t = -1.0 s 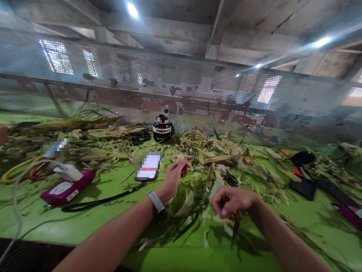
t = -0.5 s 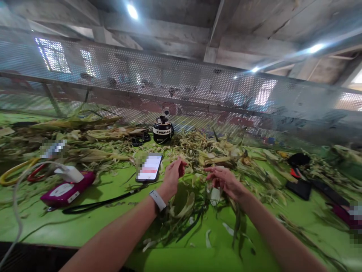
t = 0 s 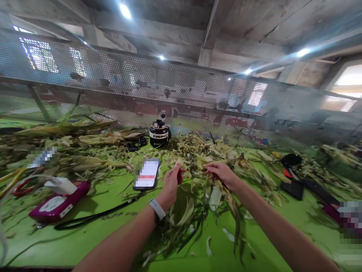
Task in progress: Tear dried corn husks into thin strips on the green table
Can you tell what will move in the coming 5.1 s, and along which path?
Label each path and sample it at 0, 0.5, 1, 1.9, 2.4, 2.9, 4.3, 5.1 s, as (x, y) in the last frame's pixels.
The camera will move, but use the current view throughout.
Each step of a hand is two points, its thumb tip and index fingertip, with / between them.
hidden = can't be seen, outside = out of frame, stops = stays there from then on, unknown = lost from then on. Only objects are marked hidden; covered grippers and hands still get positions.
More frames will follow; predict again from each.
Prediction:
long yellowish dried corn husk: (216, 164) (216, 164) (216, 164) (216, 164) (215, 162) (202, 163) (201, 172) (207, 176)
left hand: (181, 164)/(184, 173) (197, 175)/(193, 189) (199, 177)/(195, 190) (198, 176)/(193, 189) (197, 176)/(192, 189) (194, 171)/(198, 172) (198, 178)/(197, 176) (203, 191)/(196, 199)
right hand: (204, 168)/(203, 170) (185, 162)/(185, 163) (198, 162)/(198, 157) (222, 146)/(219, 146) (220, 163)/(217, 163) (208, 163)/(201, 162) (201, 175)/(203, 170) (202, 187)/(201, 187)

